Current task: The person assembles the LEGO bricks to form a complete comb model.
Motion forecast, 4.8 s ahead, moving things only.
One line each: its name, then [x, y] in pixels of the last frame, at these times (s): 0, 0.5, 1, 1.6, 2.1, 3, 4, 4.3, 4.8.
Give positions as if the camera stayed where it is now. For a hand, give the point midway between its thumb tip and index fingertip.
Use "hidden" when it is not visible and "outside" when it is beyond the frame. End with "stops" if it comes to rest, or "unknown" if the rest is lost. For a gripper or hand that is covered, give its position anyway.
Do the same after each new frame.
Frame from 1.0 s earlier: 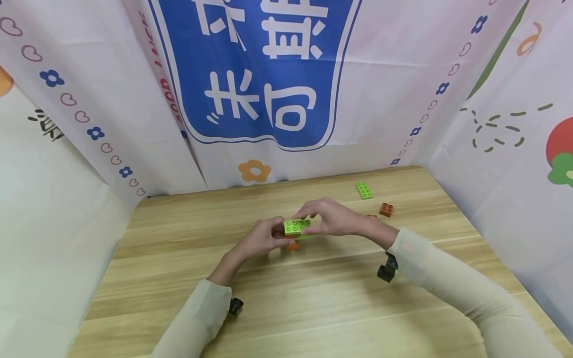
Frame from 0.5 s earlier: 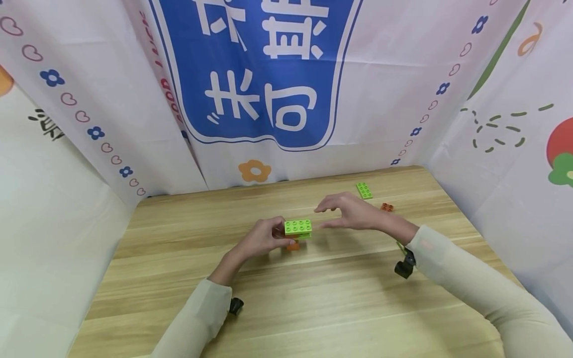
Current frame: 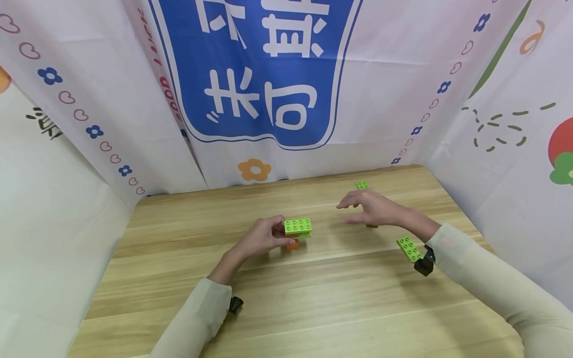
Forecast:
orange 2x2 brick: [371, 219] [371, 219] [371, 221] [371, 220] [372, 220] [364, 217] [340, 218] [331, 217] [315, 217]
right hand: [333, 216] [351, 217] [362, 219] [364, 222] [364, 221] [356, 219] [332, 219] [323, 219] [307, 219]

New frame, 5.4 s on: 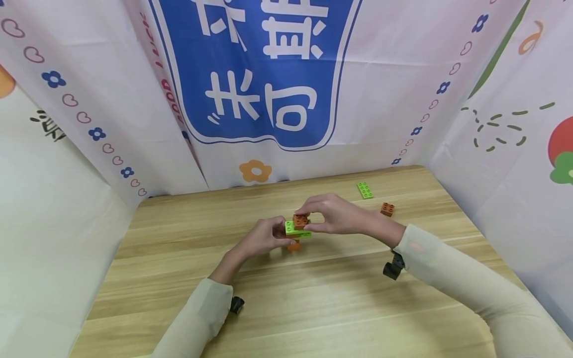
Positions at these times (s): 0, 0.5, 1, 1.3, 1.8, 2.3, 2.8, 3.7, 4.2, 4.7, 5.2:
right hand: [293, 223] [285, 224] [284, 225] [282, 224] [282, 224] [281, 225] [285, 223] [329, 214] [356, 219] [376, 232] [388, 242]

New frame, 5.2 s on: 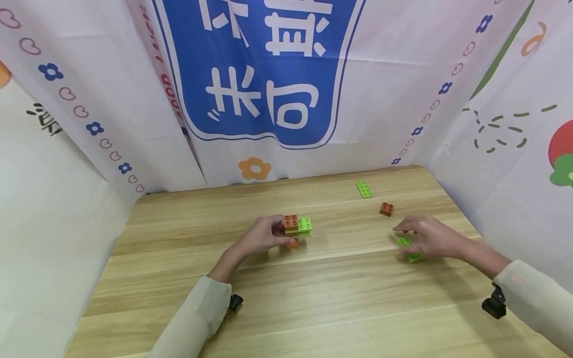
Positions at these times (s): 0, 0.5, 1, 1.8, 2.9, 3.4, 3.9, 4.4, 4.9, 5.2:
lime green 2x4 plate: [409, 249] [408, 245] [410, 245] [406, 244] [379, 225] [364, 218] [348, 217] [332, 216] [319, 215] [311, 215]
right hand: [387, 242] [392, 248] [395, 247] [391, 244] [365, 225] [350, 219] [333, 218] [318, 217] [305, 218] [297, 218]

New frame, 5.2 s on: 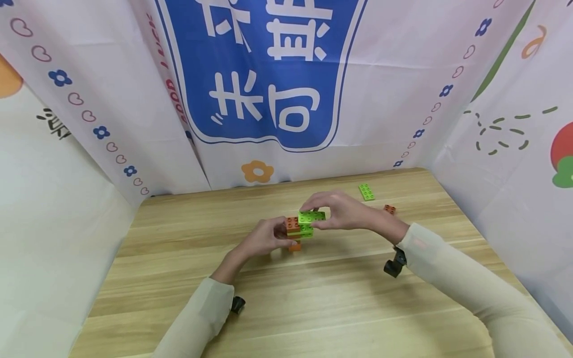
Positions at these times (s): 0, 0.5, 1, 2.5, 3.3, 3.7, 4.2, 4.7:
lime green 2x4 plate: [312, 217] [303, 219] stops
right hand: [299, 219] [289, 223] [285, 223] [283, 222] [284, 222] [302, 217] [327, 218] [350, 212]

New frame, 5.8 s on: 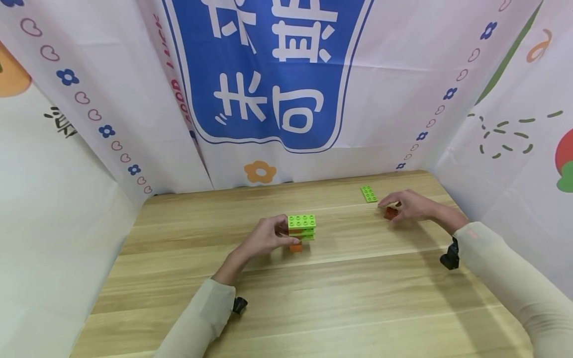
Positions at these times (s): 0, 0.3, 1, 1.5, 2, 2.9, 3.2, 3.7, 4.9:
orange 2x2 brick: [391, 213] [392, 213] [393, 216] [389, 215] [382, 212] [360, 213] [350, 213] [340, 212] [302, 214]
right hand: [375, 216] [380, 217] [383, 218] [379, 218] [371, 216] [348, 215] [338, 216] [327, 216] [291, 218]

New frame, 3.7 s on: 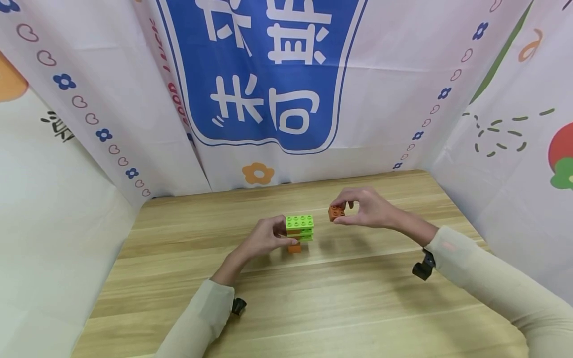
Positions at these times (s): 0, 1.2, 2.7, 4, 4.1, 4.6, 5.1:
orange 2x2 brick: [337, 212] [299, 214] [293, 217] stops
right hand: [325, 216] [288, 219] [282, 219] [284, 217] [286, 213] [304, 201] [323, 198]

